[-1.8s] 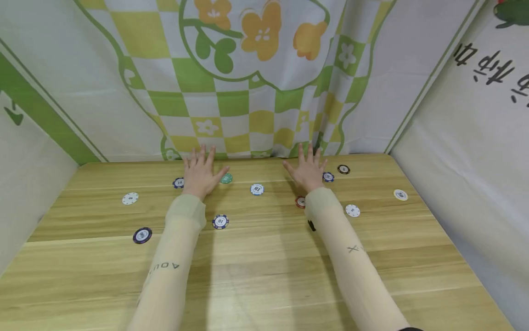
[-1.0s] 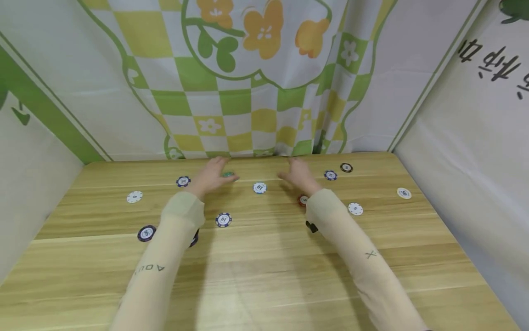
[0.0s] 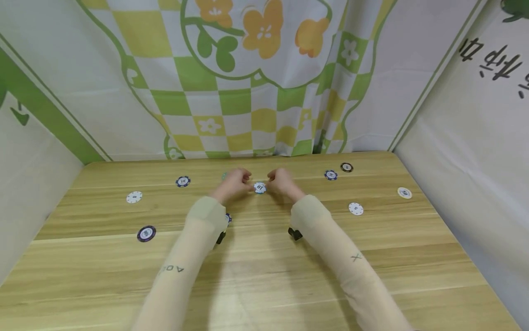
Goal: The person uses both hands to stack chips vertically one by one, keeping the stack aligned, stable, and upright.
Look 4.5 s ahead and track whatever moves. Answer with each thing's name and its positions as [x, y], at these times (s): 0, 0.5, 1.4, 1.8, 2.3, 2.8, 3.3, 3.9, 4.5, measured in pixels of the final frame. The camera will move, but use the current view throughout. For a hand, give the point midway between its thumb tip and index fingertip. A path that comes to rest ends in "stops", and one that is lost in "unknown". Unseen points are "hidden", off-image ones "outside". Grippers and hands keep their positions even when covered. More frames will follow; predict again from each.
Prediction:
light blue 10 poker chip: [260, 188] [259, 187] [259, 190] [260, 192] [261, 196] [262, 200] [262, 206] [264, 215] [265, 223]
left hand: [248, 182] [250, 185] [251, 190] [251, 192] [252, 196] [253, 201] [254, 206] [256, 215] [257, 223]
right hand: [260, 181] [258, 186] [256, 191] [257, 193] [258, 196] [259, 200] [260, 206] [263, 214] [264, 222]

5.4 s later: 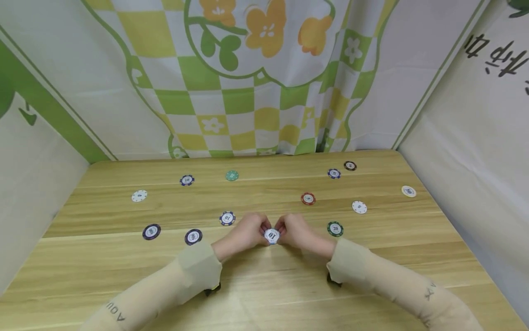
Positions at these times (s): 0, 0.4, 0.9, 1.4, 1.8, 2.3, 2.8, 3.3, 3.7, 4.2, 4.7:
dark green 20 poker chip: [335, 229] [335, 229] [335, 229] [335, 229] [335, 229] [335, 229] [335, 229] [334, 229] [334, 230] [334, 234] [330, 239]
right hand: [269, 234] [270, 240] [271, 242] [278, 240] [293, 231] [312, 221] [321, 224] [323, 226] [321, 227] stops

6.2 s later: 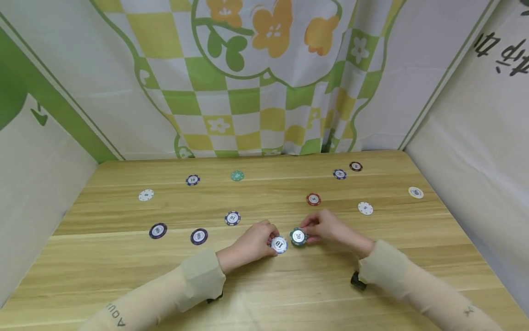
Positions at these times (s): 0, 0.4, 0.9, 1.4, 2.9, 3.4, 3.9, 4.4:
dark green 20 poker chip: [298, 236] [291, 240] [286, 242] [282, 243] stops
right hand: [294, 229] [287, 231] [283, 234] [280, 237] [285, 221] [293, 206] [299, 200] [302, 200]

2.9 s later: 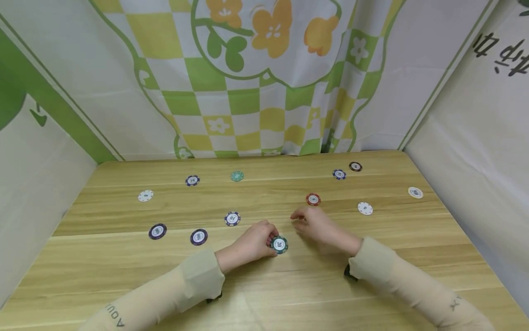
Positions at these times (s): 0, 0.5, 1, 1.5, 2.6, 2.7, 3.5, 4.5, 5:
red 5 poker chip: [313, 200] [313, 200] [313, 200] [313, 200] [313, 218] [311, 220] [301, 227] [287, 239] [283, 243]
right hand: [285, 221] [293, 206] [299, 200] [302, 200] [304, 212] [304, 213] [294, 220] [283, 233] [280, 236]

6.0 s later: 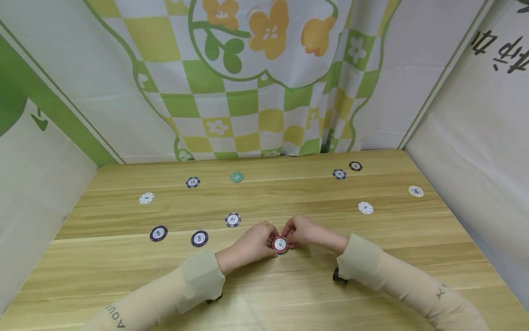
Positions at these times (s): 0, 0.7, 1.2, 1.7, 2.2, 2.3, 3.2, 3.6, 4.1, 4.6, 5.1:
white poker chip: [365, 208] [365, 208] [365, 208] [365, 208] [365, 207] [365, 207] [363, 207] [364, 207] [363, 208] [358, 217] [348, 222]
right hand: [277, 240] [283, 236] [297, 233] [314, 224] [329, 212] [330, 211] [348, 206] [350, 206] [351, 208] [347, 209] [339, 216]

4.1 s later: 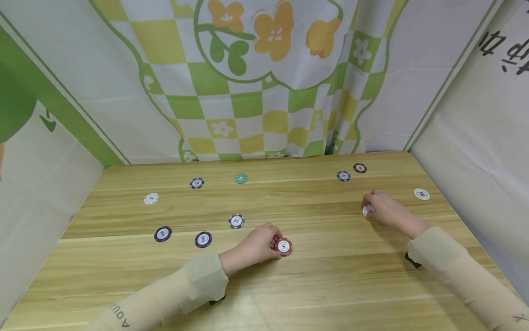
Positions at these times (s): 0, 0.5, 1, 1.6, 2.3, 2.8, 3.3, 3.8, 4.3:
white poker chip: [368, 211] [363, 219] [352, 224] [337, 231] [320, 234] [305, 236] [293, 238] [287, 244] [285, 245]
right hand: [355, 211] [351, 211] [344, 218] [330, 224] [314, 228] [300, 230] [288, 232] [284, 236] [280, 238]

